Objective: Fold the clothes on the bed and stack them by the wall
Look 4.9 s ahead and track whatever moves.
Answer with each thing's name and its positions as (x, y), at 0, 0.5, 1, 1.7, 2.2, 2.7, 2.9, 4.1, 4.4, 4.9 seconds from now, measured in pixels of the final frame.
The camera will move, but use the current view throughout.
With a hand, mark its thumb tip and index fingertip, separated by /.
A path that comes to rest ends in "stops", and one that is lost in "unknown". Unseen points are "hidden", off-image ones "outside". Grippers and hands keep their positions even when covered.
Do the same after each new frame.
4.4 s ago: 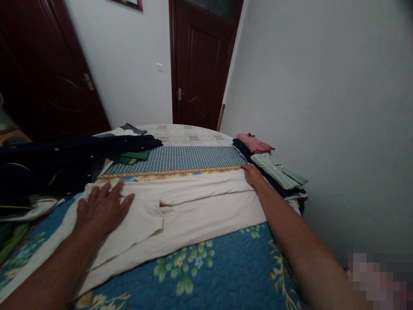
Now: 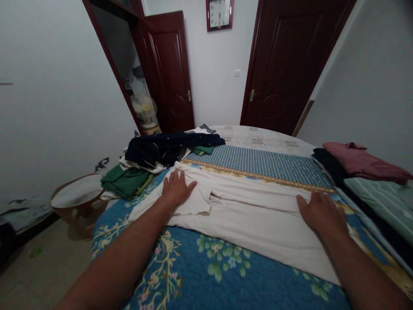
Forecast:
white T-shirt with red print: (229, 211) (231, 207) (227, 205) (222, 201) (224, 200) (219, 198) (219, 198) (217, 199) (210, 199) (209, 199)
left hand: (195, 182)/(183, 172) (202, 180)/(198, 170) (194, 174)/(184, 166) (201, 188)/(203, 175) (213, 211)/(221, 194) (207, 198)/(211, 191) (208, 199)/(211, 191) stops
right hand: (301, 196)/(313, 194) (301, 196)/(312, 194) (306, 197)/(319, 196) (317, 214)/(335, 212) (361, 231)/(352, 221) (342, 218)/(344, 225) (339, 220)/(342, 223) (297, 195)/(296, 182) (245, 200)/(245, 196) (250, 222)/(254, 214)

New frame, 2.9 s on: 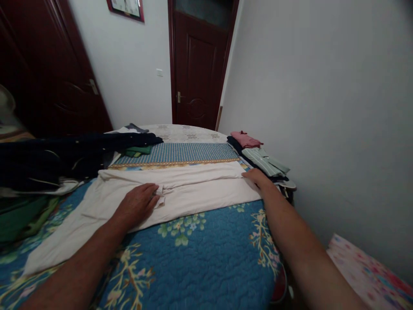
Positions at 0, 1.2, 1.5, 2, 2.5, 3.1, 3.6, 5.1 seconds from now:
white T-shirt with red print: (169, 192) (167, 193) (160, 196) (159, 196) (158, 196) (152, 192) (155, 192) (154, 196)
left hand: (158, 196)/(160, 189) (157, 197)/(161, 191) (156, 197)/(160, 191) (156, 198)/(160, 191) (157, 198)/(160, 191) (185, 205)/(191, 192) (193, 186)/(193, 180) (201, 204)/(190, 185)
right hand: (243, 175)/(244, 176) (223, 166)/(221, 159) (192, 183)/(191, 181) (199, 197)/(201, 190) (194, 197)/(193, 201) (204, 188)/(205, 178) (203, 187)/(203, 177) (203, 172)/(208, 165)

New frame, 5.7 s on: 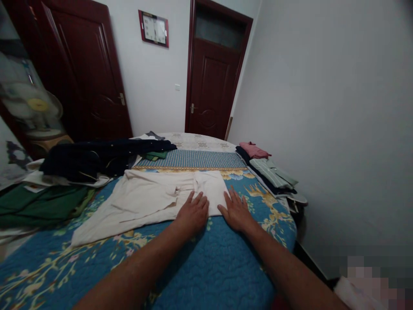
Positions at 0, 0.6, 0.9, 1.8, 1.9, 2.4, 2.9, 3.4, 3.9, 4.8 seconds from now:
white T-shirt with red print: (168, 195) (173, 197) (170, 197) (144, 198) (141, 200) (144, 200) (147, 198) (148, 198) (149, 199) (151, 201)
left hand: (208, 213)/(210, 205) (159, 187)/(161, 188) (161, 190)/(163, 192) (161, 183)/(166, 188) (166, 186)/(167, 187) (159, 194)/(165, 179) (174, 200)/(169, 187) (174, 199)/(168, 187) (174, 199)/(167, 186) (158, 197)/(161, 193)
right hand: (219, 206)/(225, 193) (226, 187)/(226, 190) (224, 187)/(225, 190) (169, 182)/(172, 183) (169, 180)/(170, 183) (182, 205)/(181, 193) (183, 204)/(185, 189) (179, 188)/(184, 179) (185, 175)/(189, 172) (191, 191)/(195, 185)

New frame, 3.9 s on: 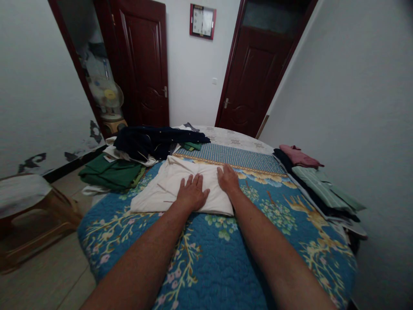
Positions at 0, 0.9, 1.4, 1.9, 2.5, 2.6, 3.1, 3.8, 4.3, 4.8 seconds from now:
white T-shirt with red print: (185, 184) (187, 187) (196, 185) (243, 194) (238, 191) (232, 191) (222, 192) stops
left hand: (208, 189)/(202, 176) (195, 185)/(196, 181) (197, 183)/(198, 180) (201, 182)/(202, 180) (201, 181)/(203, 178) (201, 181)/(203, 178) (208, 183)/(207, 180) (206, 194)/(211, 186) (223, 203)/(222, 189) (216, 199)/(212, 189)
right hand: (219, 169)/(222, 166) (225, 186)/(228, 181) (231, 184)/(229, 182) (277, 192)/(274, 190) (261, 175)/(261, 172) (249, 174)/(249, 169) (230, 179)/(225, 177) (229, 192)/(227, 182) (227, 192)/(229, 180) (241, 185)/(240, 179)

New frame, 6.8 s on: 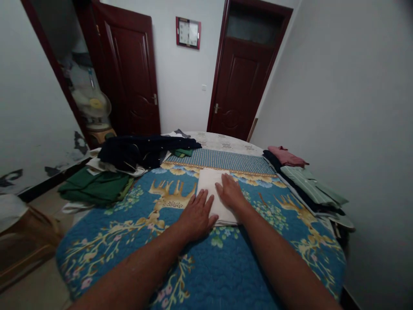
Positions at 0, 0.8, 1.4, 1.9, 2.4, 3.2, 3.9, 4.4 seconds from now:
white T-shirt with red print: (216, 195) (217, 198) (212, 196) (213, 197) (214, 198) (216, 197) (212, 194) (183, 184)
left hand: (216, 217)/(213, 197) (217, 218)/(212, 198) (213, 220)/(207, 199) (212, 192)/(207, 181) (201, 186)/(202, 182) (207, 192)/(207, 186) (195, 171)/(212, 172) (161, 168)/(189, 165)
right hand: (217, 184)/(222, 175) (219, 177)/(224, 172) (220, 207)/(226, 192) (220, 209)/(225, 193) (233, 196)/(233, 189) (226, 190)/(225, 190) (209, 173)/(211, 175) (210, 188)/(210, 198)

